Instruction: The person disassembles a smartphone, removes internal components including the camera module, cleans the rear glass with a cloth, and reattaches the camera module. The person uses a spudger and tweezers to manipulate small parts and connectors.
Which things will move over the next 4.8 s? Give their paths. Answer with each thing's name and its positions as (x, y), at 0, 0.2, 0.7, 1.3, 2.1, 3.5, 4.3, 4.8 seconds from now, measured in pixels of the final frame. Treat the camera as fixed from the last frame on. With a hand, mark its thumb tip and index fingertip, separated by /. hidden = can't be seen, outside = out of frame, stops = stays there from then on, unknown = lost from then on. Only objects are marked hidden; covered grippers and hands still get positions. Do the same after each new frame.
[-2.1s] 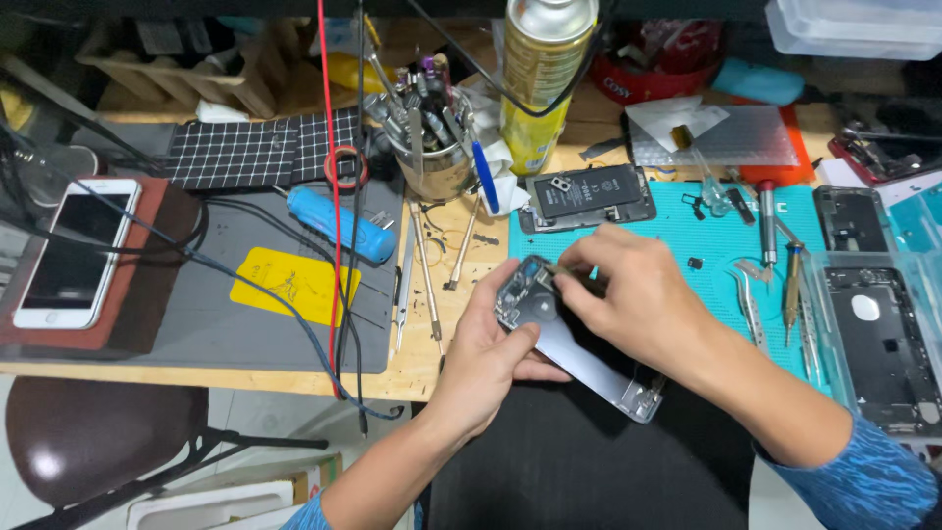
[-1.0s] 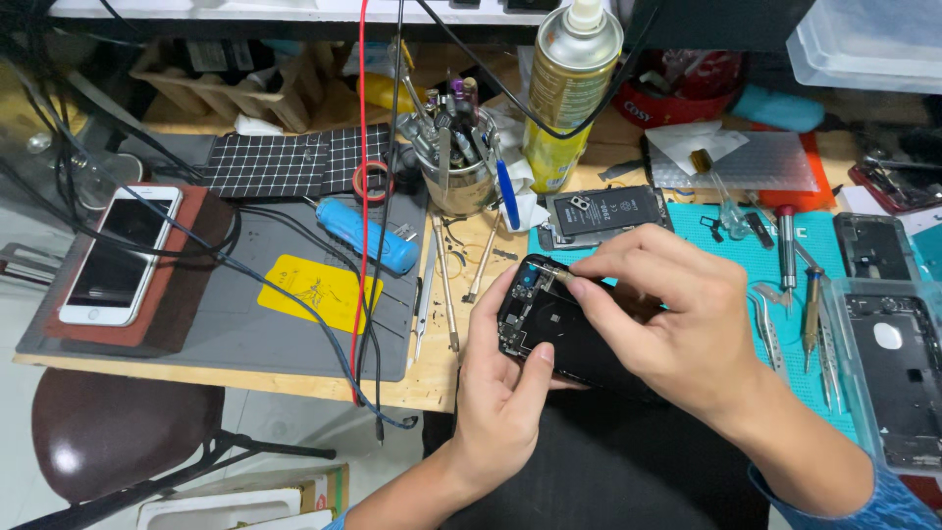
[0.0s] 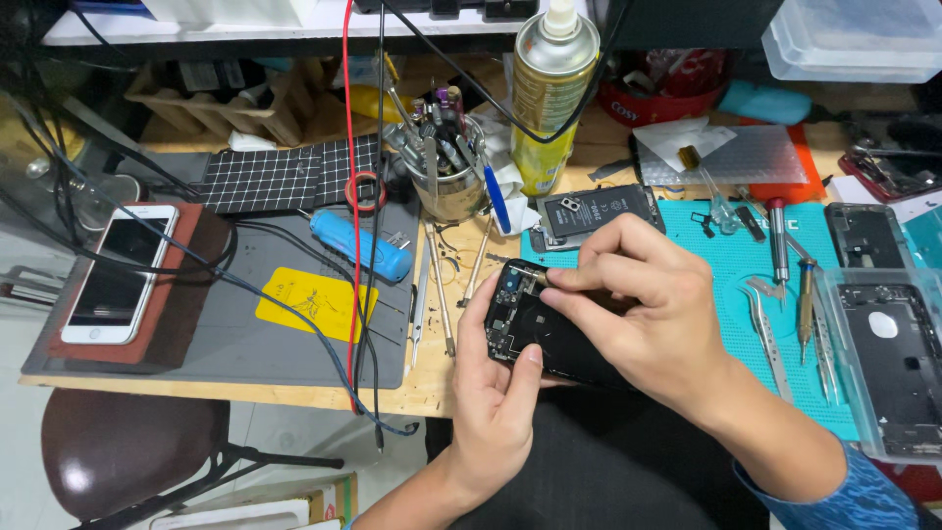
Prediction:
opened black smartphone with logic board: (567, 327) (559, 319) (564, 288) (579, 274) (506, 268) (534, 260) (510, 205) (462, 211)
small brass-handled screwdriver: (601, 291) (590, 286) (641, 235) (679, 239) (688, 225) (678, 225) (701, 201) (676, 198)
left hand: (532, 350)/(495, 275) (527, 343)/(490, 268) (521, 293)/(488, 226) (523, 271)/(502, 210) (462, 284)/(434, 215) (487, 279)/(469, 220) (516, 282)/(529, 256) (417, 241)/(398, 196)
right hand: (554, 296)/(558, 276) (547, 285)/(552, 260) (599, 232)/(599, 218) (640, 235)/(645, 220) (651, 227)/(649, 214) (641, 228)/(632, 216) (671, 208)/(666, 198) (635, 196)/(633, 212)

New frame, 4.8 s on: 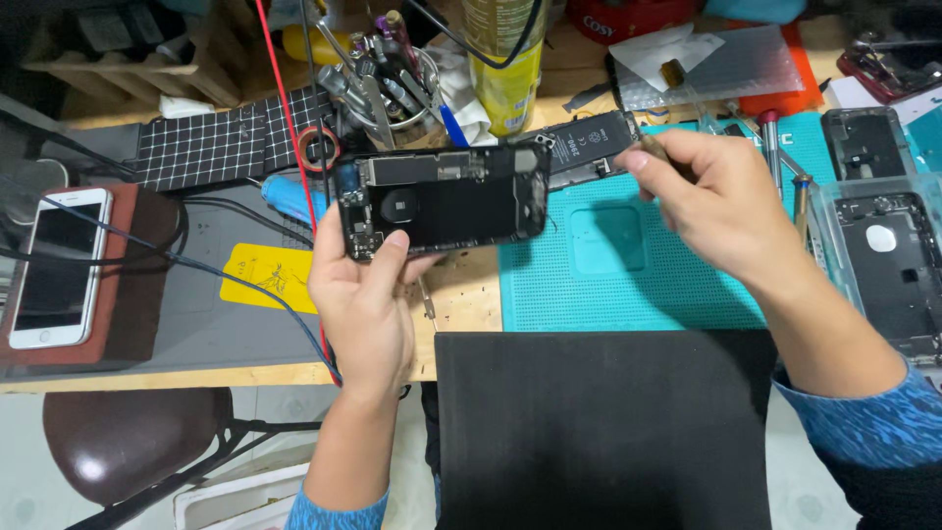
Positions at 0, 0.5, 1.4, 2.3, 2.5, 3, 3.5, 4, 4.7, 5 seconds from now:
opened black smartphone with logic board: (442, 202) (545, 287) (589, 301) (588, 302) (588, 302) (588, 302) (588, 302) (588, 302) (588, 302) (581, 309)
small brass-handled screwdriver: (670, 159) (690, 212) (656, 226) (670, 242) (659, 253) (662, 268) (658, 272) (655, 276) (603, 276) (575, 282)
left hand: (399, 238)/(372, 190) (490, 294)/(481, 215) (528, 350)/(513, 276) (556, 293)/(538, 260) (569, 281)/(554, 257) (561, 287)/(550, 272) (555, 290)/(548, 280) (551, 292)/(545, 282) (484, 285)/(485, 250) (515, 334)/(481, 255)
right hand: (625, 162)/(624, 176) (660, 222)/(652, 206) (631, 231)/(629, 222) (638, 256)/(627, 239) (634, 268)/(621, 245) (630, 289)/(618, 263) (629, 295)/(620, 271) (624, 298)/(611, 275) (578, 287)/(568, 268) (551, 289)/(546, 277)

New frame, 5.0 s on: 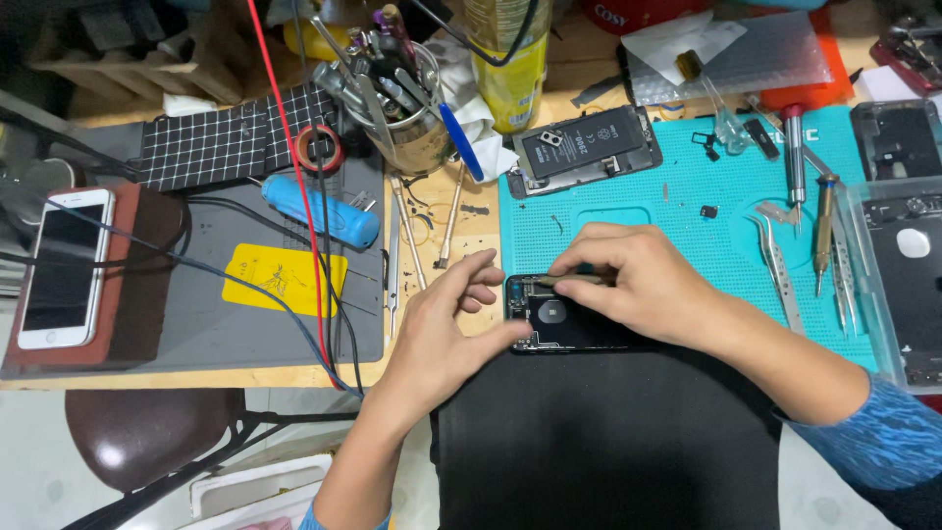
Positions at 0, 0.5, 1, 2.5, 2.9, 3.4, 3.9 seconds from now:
left hand: (523, 333)/(489, 252) (529, 370)/(490, 252) stops
right hand: (561, 287)/(556, 274) (550, 290)/(543, 278) (547, 288)/(541, 277) (545, 286)/(538, 279) (537, 287)/(539, 271) stops

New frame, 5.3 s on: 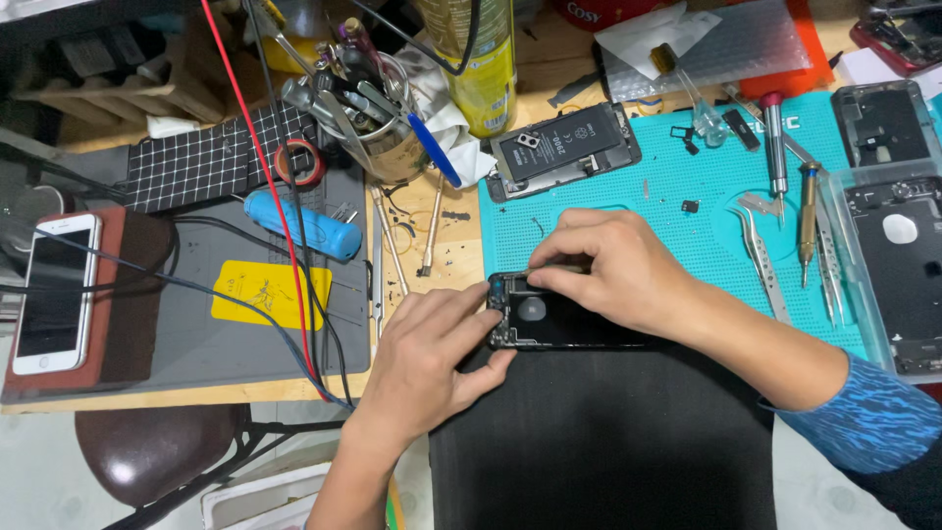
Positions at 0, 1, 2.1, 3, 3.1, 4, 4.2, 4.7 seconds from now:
opened black smartphone with logic board: (575, 312) (552, 311) (565, 312) (565, 312) (564, 311) (570, 307) stops
small brass-handled screwdriver: (568, 269) (558, 257) (555, 258) (556, 257) (557, 256) (553, 250) stops
left hand: (505, 355)/(492, 311) (452, 297)/(457, 285) (464, 303)/(467, 295) (466, 305)/(467, 298) (467, 304)/(467, 296) (473, 305)/(473, 297) stops
right hand: (535, 278)/(535, 266) (530, 265)/(530, 255) (527, 268)/(525, 258) (530, 267)/(526, 257) (531, 267)/(527, 256) (528, 261)/(528, 247) stops

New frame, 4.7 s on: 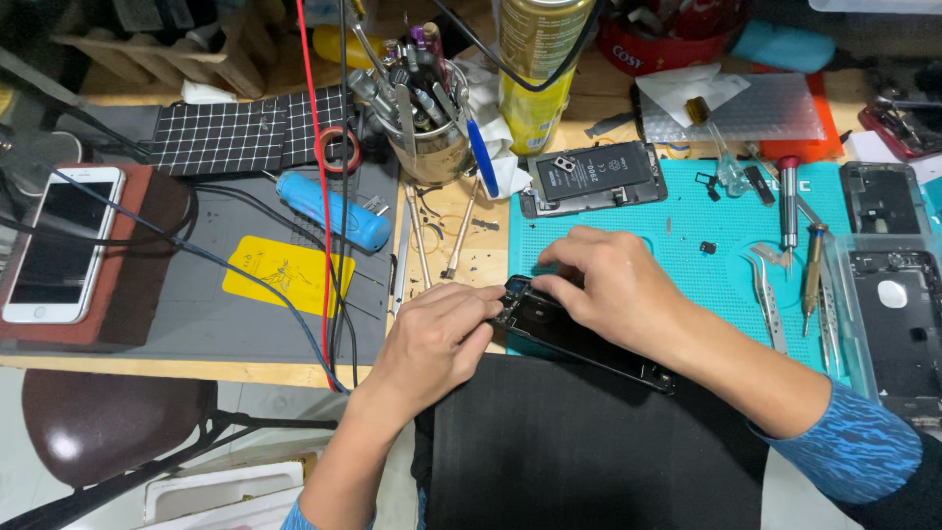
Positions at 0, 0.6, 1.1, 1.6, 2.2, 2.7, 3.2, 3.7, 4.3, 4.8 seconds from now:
opened black smartphone with logic board: (586, 334) (590, 332) (592, 328) (597, 325) (598, 329) (595, 329) (606, 325) stops
small brass-handled screwdriver: (570, 274) (572, 278) (572, 275) (572, 275) (575, 275) (600, 272) (665, 251) (791, 258) outside (896, 263)
empty black phone back housing: (902, 331) (902, 331) (902, 331) (902, 331) (902, 331) (902, 331) (902, 331) (902, 331) (876, 336) (847, 327)
left hand: (485, 323)/(485, 317) (490, 326)/(487, 318) (494, 329)/(494, 316) (497, 330)/(496, 317) (506, 333)/(508, 319) (504, 340)/(513, 319) (602, 276)/(604, 241) (617, 257)/(592, 249) (856, 289)/(844, 264) (837, 283)/(847, 221)
right hand: (539, 283)/(544, 267) (541, 275)/(547, 269) (542, 285)/(542, 275) (546, 277)/(544, 271) (549, 286)/(545, 272) (569, 279)/(565, 266) (647, 254)/(649, 240) (721, 212)/(714, 208) (935, 268)/outside (883, 274)/(889, 277)

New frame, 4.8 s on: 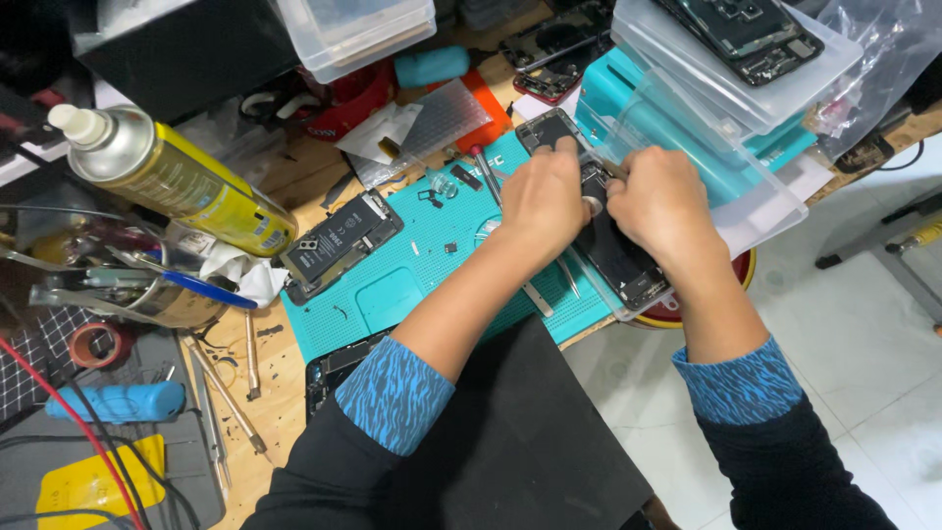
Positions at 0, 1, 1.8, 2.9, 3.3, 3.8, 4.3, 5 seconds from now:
small brass-handled screwdriver: (618, 171) (348, 270) (357, 323) (363, 315) (355, 321) (343, 330) (332, 332) (329, 327)
empty black phone back housing: (614, 236) (386, 316) (404, 345) (403, 346) (398, 343) (395, 352) stops
left hand: (590, 207)/(566, 160) (297, 335)/(320, 324) (315, 366)/(342, 346) (326, 368)/(347, 329) (320, 370)/(340, 332) (309, 373)/(333, 337) (300, 373)/(330, 341) (301, 363)/(332, 342)
right hand: (614, 183)/(623, 181) (340, 293)/(327, 267) (352, 340)/(356, 317) (351, 334)/(351, 315) (345, 340)/(337, 323) (329, 344)/(317, 333) (324, 354)/(315, 332) (321, 346)/(309, 326)

